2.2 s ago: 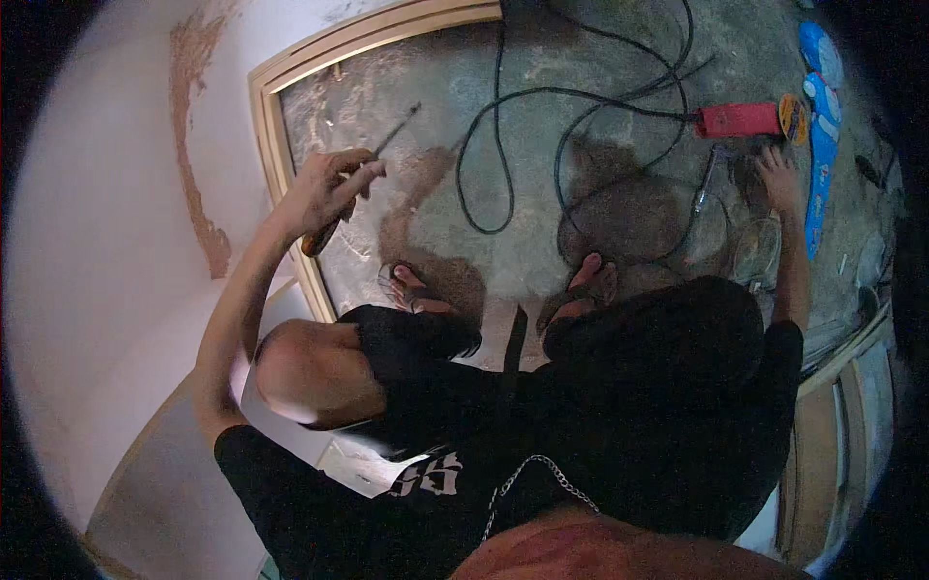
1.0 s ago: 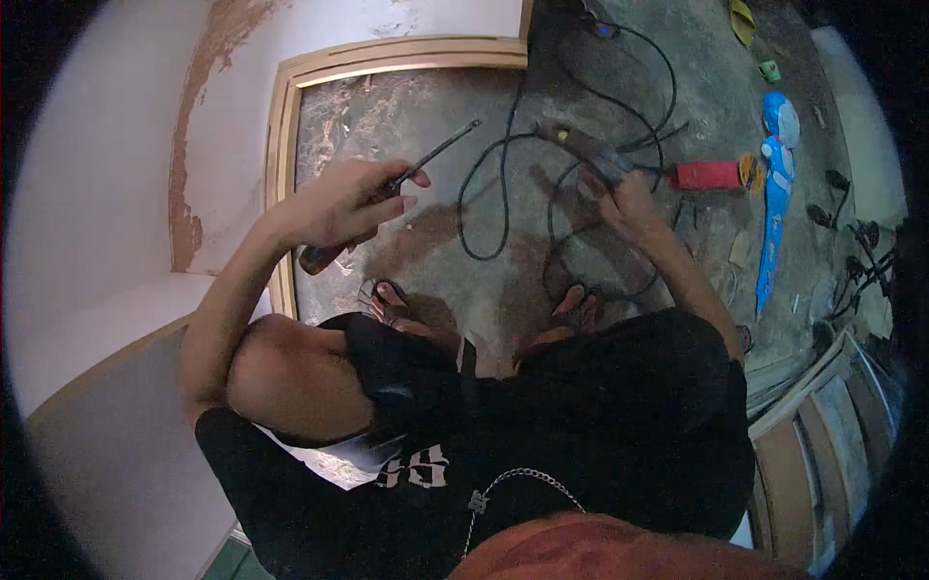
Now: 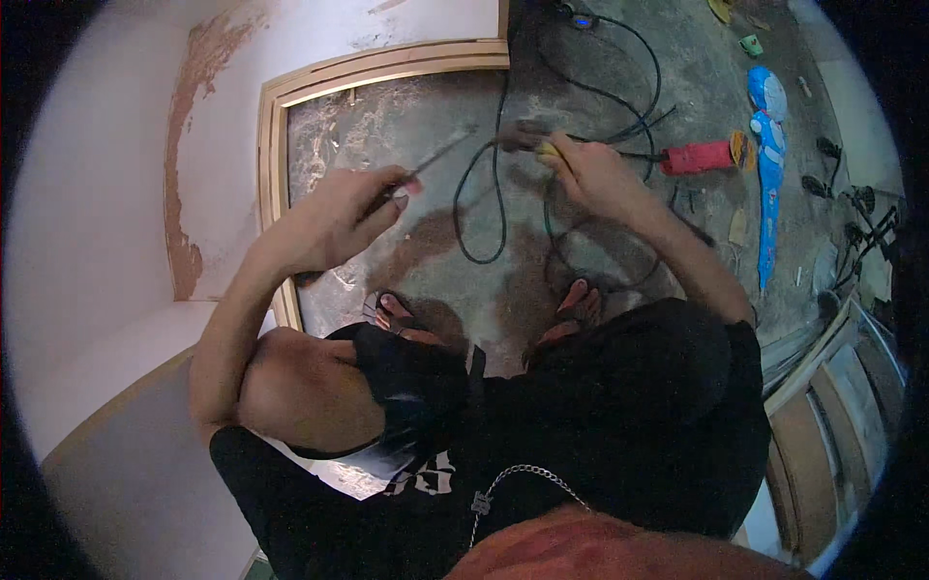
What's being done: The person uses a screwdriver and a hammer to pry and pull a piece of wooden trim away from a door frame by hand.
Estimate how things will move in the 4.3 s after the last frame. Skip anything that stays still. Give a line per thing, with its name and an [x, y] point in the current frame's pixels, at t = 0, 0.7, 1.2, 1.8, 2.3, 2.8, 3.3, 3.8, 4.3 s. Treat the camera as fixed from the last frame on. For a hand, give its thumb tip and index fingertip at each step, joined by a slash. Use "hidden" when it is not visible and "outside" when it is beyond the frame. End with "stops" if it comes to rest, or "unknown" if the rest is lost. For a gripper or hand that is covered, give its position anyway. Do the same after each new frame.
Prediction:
screwdriver with orange and black handle: [386, 193] [403, 201] [416, 211] [447, 219] [450, 221] [365, 204] [353, 336] [333, 386] [318, 246]
claw hammer with yellow and black handle: [566, 165] [580, 210] [667, 189] [652, 190] [640, 200] [608, 201] [522, 181] [406, 161] [363, 227]
left hand: [407, 205]/[407, 191] [428, 206]/[421, 217] [445, 202]/[425, 226] [468, 217]/[467, 239] [477, 220]/[466, 244] [393, 161]/[421, 153] [348, 322]/[311, 285] [299, 356]/[325, 357] [284, 240]/[296, 229]
right hand: [561, 169]/[561, 151] [559, 205]/[566, 198] [626, 221]/[625, 187] [646, 193]/[626, 200] [615, 204]/[615, 197] [597, 192]/[598, 205] [502, 167]/[511, 181] [377, 169]/[389, 165] [340, 251]/[342, 219]

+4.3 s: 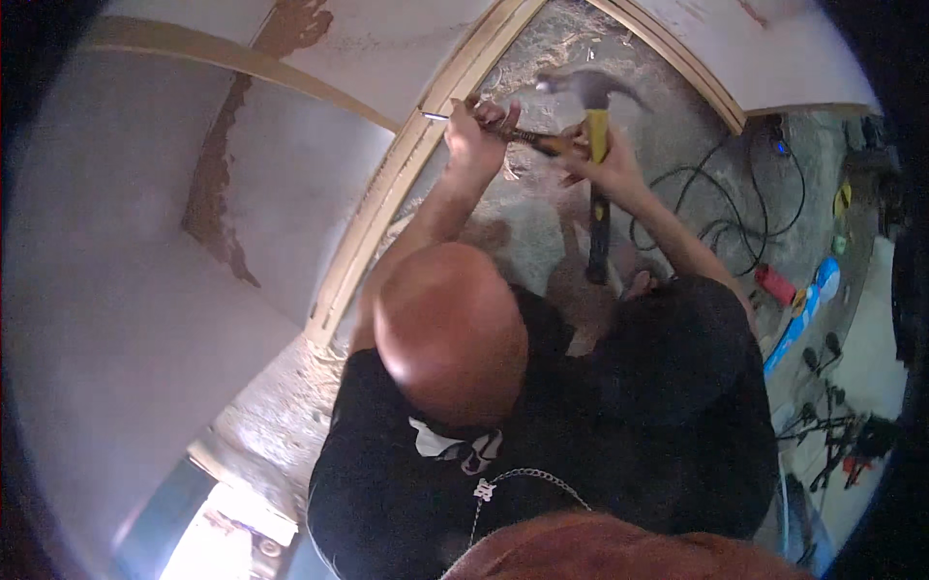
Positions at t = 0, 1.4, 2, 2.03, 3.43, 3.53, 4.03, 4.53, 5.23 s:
screwdriver with orange and black handle: [508, 133] [470, 59] [466, 64] [469, 64] [471, 71] stops
claw hammer with yellow and black handle: [598, 162] [526, 34] [525, 34] [526, 34] [575, 41] [579, 46] [573, 65] [572, 41] [586, 18]
left hand: [454, 97]/[479, 97] [496, 124]/[497, 103] [498, 53]/[476, 46] [499, 52]/[480, 47] [494, 50]/[479, 50] [493, 48]/[480, 51] [492, 49]/[476, 46] [492, 47]/[474, 45] [501, 41]/[474, 40]
right hand: [559, 162]/[569, 134] [497, 31]/[496, 27] [487, 33]/[491, 25] [488, 30]/[493, 24] [548, 15]/[561, 39] [553, 18]/[561, 42] [542, 33]/[553, 52] [545, 5]/[556, 26] outside/[563, 11]

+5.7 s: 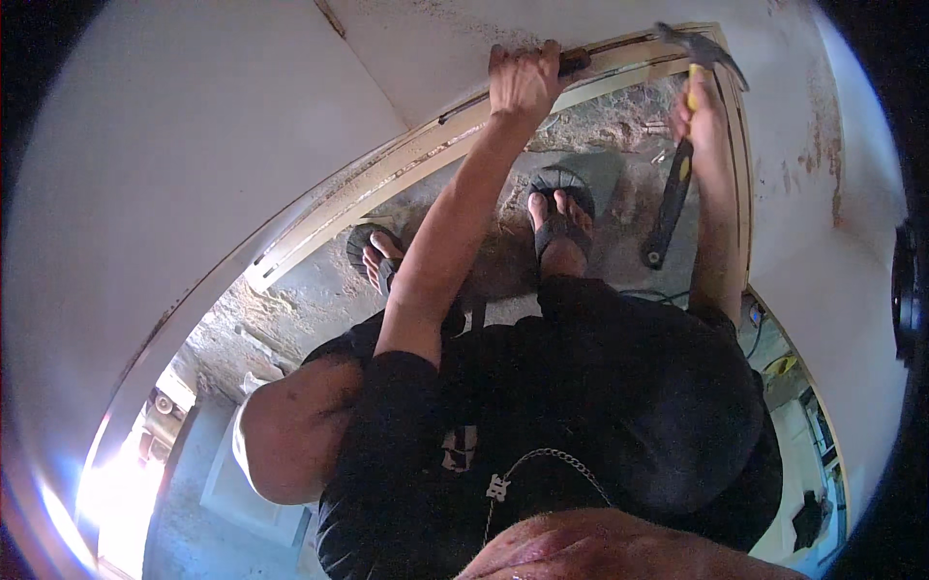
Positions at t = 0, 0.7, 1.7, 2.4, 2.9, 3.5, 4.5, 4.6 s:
screwdriver with orange and black handle: [517, 84] [512, 86] [511, 85] [511, 84] [508, 82] [508, 80] [584, 66] [605, 68]
claw hammer with yellow and black handle: [690, 130] [656, 129] [661, 127] [644, 128] [638, 129] [628, 123] [662, 94] [684, 95]
left hand: [578, 77]/[548, 56] [574, 74]/[546, 48] [569, 75]/[544, 48] [566, 75]/[543, 46] [565, 71]/[536, 45] [564, 67]/[537, 40] [443, 137]/[412, 149] [441, 134]/[409, 146]
right hand: [689, 72]/[672, 98] [641, 71]/[639, 102] [654, 67]/[647, 96] [633, 67]/[630, 92] [627, 73]/[620, 96] [615, 71]/[612, 88] [650, 45]/[653, 41] [670, 52]/[676, 49]

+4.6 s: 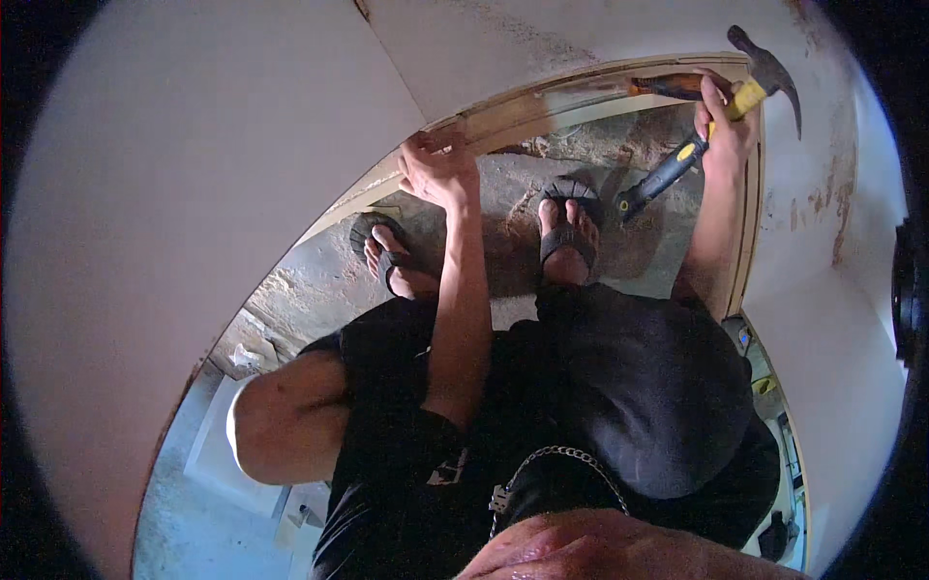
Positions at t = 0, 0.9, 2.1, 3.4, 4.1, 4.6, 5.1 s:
screwdriver with orange and black handle: [636, 87] [524, 103] [472, 125] [526, 104] [526, 164] [522, 174] [549, 179]
claw hammer with yellow and black handle: [711, 128] [624, 118] [506, 189] [645, 218] [611, 237] [592, 227] [601, 229]
left hand: [458, 128]/[424, 137] [451, 143]/[428, 140] [514, 96]/[495, 93] [558, 104]/[532, 91] [559, 145]/[537, 164] [550, 157]/[528, 172] [575, 166]/[553, 172]
right hand: [705, 83]/[711, 80] [576, 91]/[595, 70] [491, 157]/[482, 116] [622, 161]/[643, 175] [617, 182]/[616, 192] [604, 169]/[600, 187] [615, 165]/[610, 177]

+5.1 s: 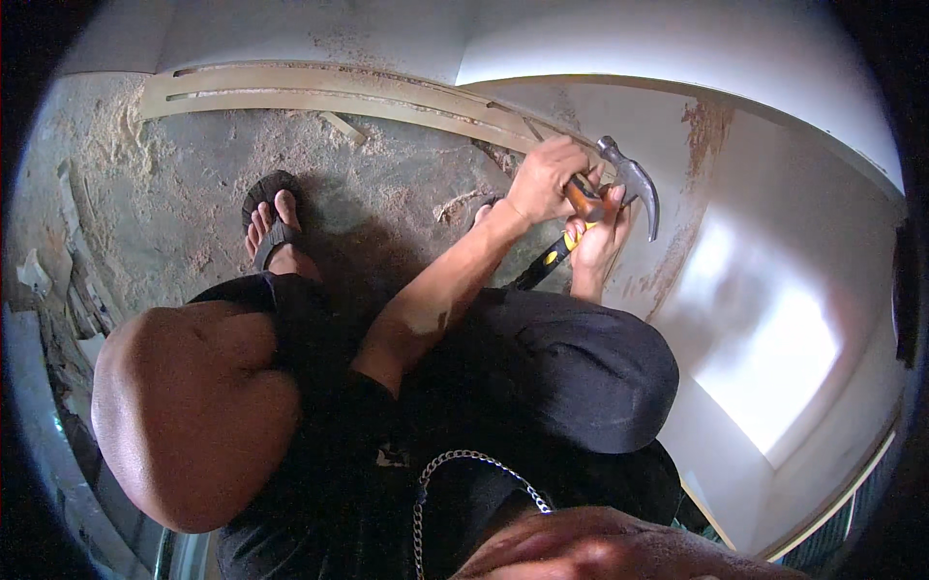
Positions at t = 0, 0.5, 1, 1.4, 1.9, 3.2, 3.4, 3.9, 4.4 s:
screwdriver with orange and black handle: [566, 178] [543, 160] [534, 147] [546, 139] [550, 133] [364, 104] [371, 98] [384, 93] [394, 96]
claw hammer with yellow and black handle: [586, 225] [585, 221] [583, 216] [612, 232] [617, 231] [539, 154] [531, 152] stops
left hand: [593, 179]/[575, 176] [572, 159]/[555, 160] [558, 145]/[540, 142] [573, 138]/[554, 136] [573, 141]/[564, 125] [379, 69]/[384, 74] [394, 89]/[389, 99] [409, 87]/[404, 89] [422, 95]/[412, 90]
right hand: [624, 189]/[599, 197] [619, 188]/[597, 195] [613, 186]/[590, 201] [628, 214]/[609, 207] [623, 209]/[614, 204] [562, 112]/[560, 109] [554, 117]/[559, 115] [486, 120]/[499, 100] [484, 111]/[490, 104]

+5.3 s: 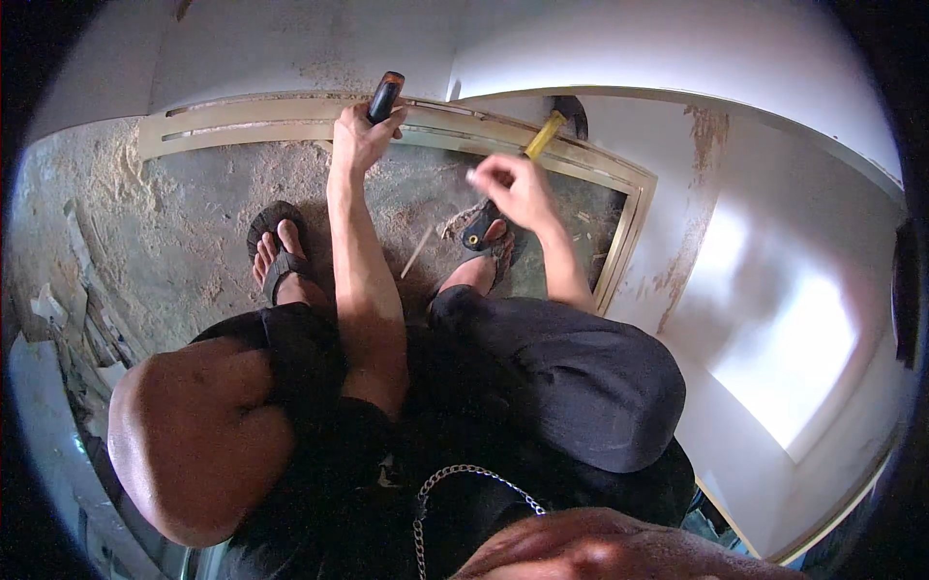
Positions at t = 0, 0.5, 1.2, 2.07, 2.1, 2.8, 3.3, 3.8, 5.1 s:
screwdriver with orange and black handle: [376, 116] [375, 116] [321, 98] [353, 86] [349, 87] [289, 103] [211, 151] [192, 184] [310, 95]
claw hammer with yellow and black handle: [530, 154] [530, 154] [527, 163] [452, 76] [420, 51] [155, 5] outside outside outside
left hand: [404, 109]/[397, 107] [404, 111]/[398, 112] [235, 128]/[309, 89] [305, 62]/[326, 60] [299, 62]/[322, 63] [241, 88]/[267, 94] [138, 214]/[163, 178] [127, 256]/[145, 214] [260, 102]/[311, 84]
right hand: [473, 178]/[479, 176] [483, 112]/[491, 113] [515, 161]/[527, 160] [477, 115]/[492, 97] [450, 87]/[469, 71] outside outside outside outside

